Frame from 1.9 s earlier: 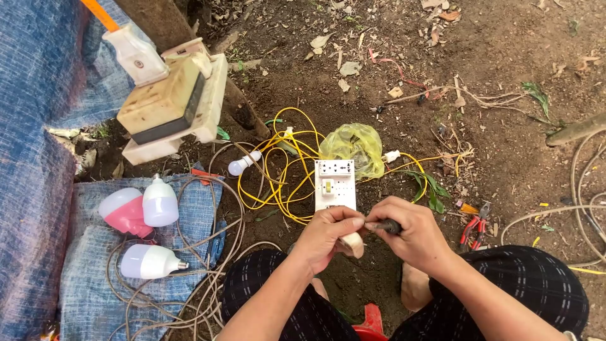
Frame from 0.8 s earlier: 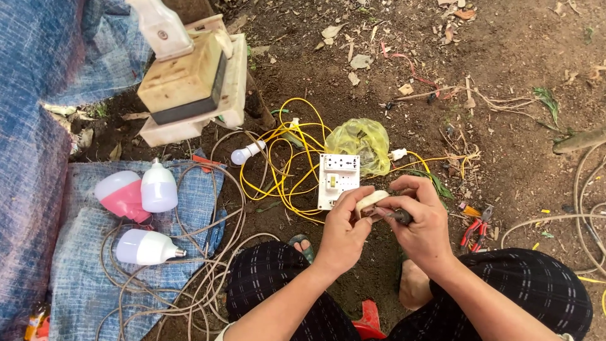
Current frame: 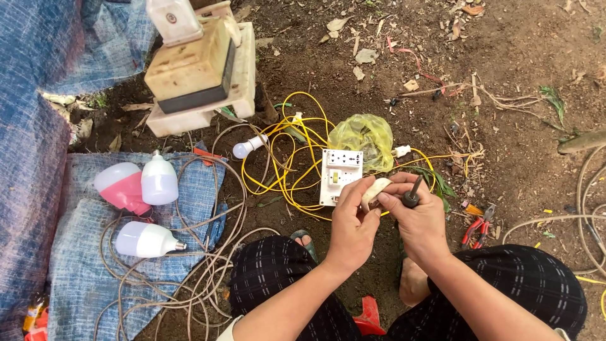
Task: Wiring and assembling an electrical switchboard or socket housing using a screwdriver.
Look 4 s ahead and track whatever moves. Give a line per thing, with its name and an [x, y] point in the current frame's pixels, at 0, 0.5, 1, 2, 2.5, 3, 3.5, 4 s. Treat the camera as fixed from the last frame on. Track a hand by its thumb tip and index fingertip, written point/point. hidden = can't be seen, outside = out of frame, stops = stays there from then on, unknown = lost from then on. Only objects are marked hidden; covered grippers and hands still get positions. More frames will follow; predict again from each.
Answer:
small beige plastic socket housing: [375, 193] [376, 194] [372, 197] [374, 207] [370, 207] [353, 189] stops
black-handled screwdriver: [412, 196] [412, 191] [425, 184] [414, 209] [403, 209] [383, 191] stops
left hand: [375, 211]/[372, 179] [374, 211]/[373, 179] [373, 210]/[369, 179] [378, 227]/[376, 189] [372, 224]/[370, 189] [354, 202]/[350, 171] [355, 205]/[353, 172] [351, 207]/[347, 174]
right hand: [380, 195]/[384, 189] [379, 193]/[392, 188] [413, 199]/[412, 161] [413, 221]/[414, 200] [416, 230]/[407, 204] [408, 210]/[399, 195] [394, 202]/[406, 195] [391, 198]/[400, 189]

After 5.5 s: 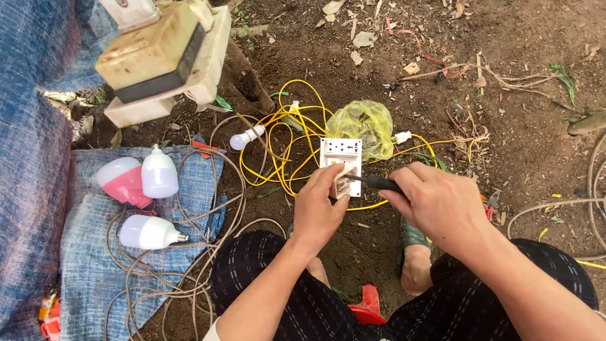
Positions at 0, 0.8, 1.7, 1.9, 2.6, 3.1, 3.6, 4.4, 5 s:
right hand: [385, 194]/[398, 182] [390, 193]/[395, 176] [391, 191]/[399, 175] [390, 199]/[391, 170] [390, 191]/[396, 174] [385, 185]/[390, 167] [387, 188]/[391, 175] [391, 191]/[396, 172] [389, 197]/[387, 177]

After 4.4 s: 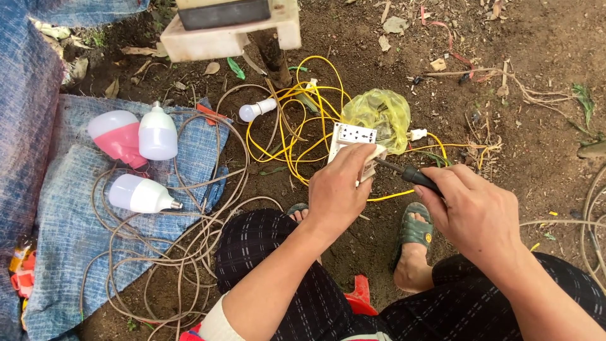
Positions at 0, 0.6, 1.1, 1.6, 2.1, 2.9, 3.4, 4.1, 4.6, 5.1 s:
black-handled screwdriver: [414, 175] [411, 182] [415, 179] [417, 181] [417, 182] [414, 179] [409, 179] [412, 180] [411, 178] [428, 181]
left hand: [369, 178]/[371, 145] [368, 181]/[371, 147] [370, 182]/[374, 147] [373, 183]/[376, 149] [377, 189]/[382, 154] [369, 190]/[376, 154] [366, 188]/[371, 155] [367, 189]/[374, 155] [370, 190]/[377, 155] [381, 190]/[379, 155]
right hand: [419, 188]/[427, 169] [415, 194]/[416, 173] [415, 191]/[422, 169] [420, 196]/[432, 172] [426, 197]/[433, 186] [418, 189]/[429, 177] [413, 193]/[431, 186] [421, 197]/[425, 175] [431, 196]/[425, 181] [430, 196]/[436, 182]

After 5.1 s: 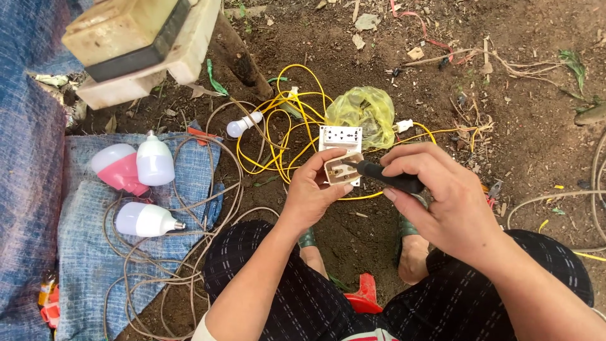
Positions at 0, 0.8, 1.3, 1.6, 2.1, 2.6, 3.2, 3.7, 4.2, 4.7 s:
small beige plastic socket housing: [344, 169] [345, 169] [345, 158] [342, 157] [344, 161] [339, 160] [343, 157] [363, 152] [331, 152] [328, 206]
black-handled screwdriver: [381, 174] [400, 171] [404, 194] [391, 195] [379, 175] [365, 168] [398, 167] [372, 195] [381, 195] [389, 199]
left hand: [353, 187]/[346, 154] [353, 191]/[346, 155] [350, 183]/[341, 142] [349, 181]/[335, 141] [354, 187]/[338, 143] [358, 178]/[337, 143] [353, 181]/[333, 141] [348, 173]/[370, 157] [336, 177]/[323, 139] [344, 184]/[343, 185]
right hand: [386, 189]/[387, 175] [401, 184]/[412, 165] [380, 177]/[378, 163] [367, 171]/[364, 168] [360, 164]/[358, 161] [344, 155]/[350, 151] [373, 161]/[367, 157] [377, 145]/[358, 156] [361, 174]/[355, 154] [377, 166]/[369, 151]

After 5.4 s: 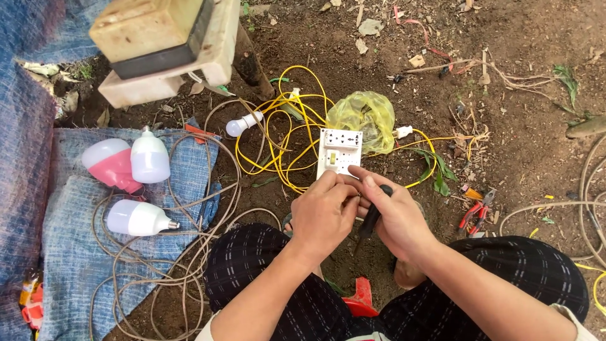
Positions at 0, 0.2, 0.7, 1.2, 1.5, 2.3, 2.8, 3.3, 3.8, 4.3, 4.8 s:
small beige plastic socket housing: [333, 204] [334, 202] [335, 205] [336, 208] [338, 210] [339, 182] [347, 181] [343, 188] [346, 192] stops
black-handled screwdriver: [372, 217] [376, 217] [374, 219] [398, 196] [395, 204] [405, 198] [397, 201] [385, 213] hidden hidden hidden
left hand: [358, 198]/[354, 197] [352, 193]/[354, 193] [359, 198]/[355, 195] [352, 193]/[353, 190] [358, 194]/[357, 191] [330, 172]/[337, 164] [346, 194]/[351, 166] [348, 196]/[353, 167] [348, 195]/[357, 173] [349, 195]/[355, 175] [348, 196]/[352, 176]
right hand: [366, 178]/[352, 169] [365, 175]/[353, 166] [364, 182]/[354, 169] [365, 187]/[362, 183] [366, 194]/[364, 190] [377, 185]/[376, 182] [372, 182]/[371, 182] [369, 188]/[368, 189] [362, 193]/[365, 192] stops

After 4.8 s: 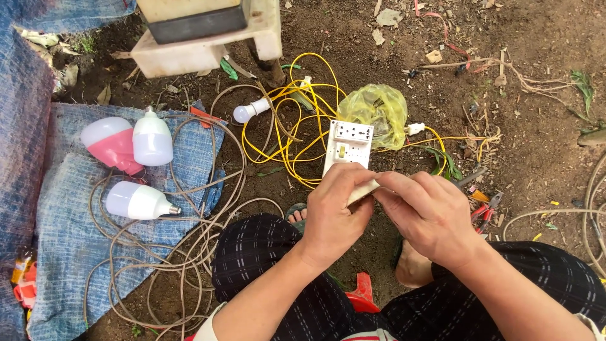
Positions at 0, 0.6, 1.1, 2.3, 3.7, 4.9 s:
small beige plastic socket housing: [363, 192] [363, 195] [362, 197] [362, 201] [364, 203] [360, 205]
black-handled screwdriver: hidden hidden hidden [407, 230] [425, 226] [423, 225]
tiny metal terminal with screw: hidden hidden hidden [386, 195] [386, 205] [381, 208]
left hand: [368, 194]/[376, 174] [368, 196]/[377, 177] [367, 198]/[378, 180] [372, 198]/[381, 182] [379, 204]/[383, 185] [374, 203]/[381, 189]
right hand: [386, 191]/[383, 192] [389, 195]/[386, 196] [386, 194]/[386, 197] [384, 201]/[387, 192] [389, 205]/[389, 207] [384, 207]/[386, 206]

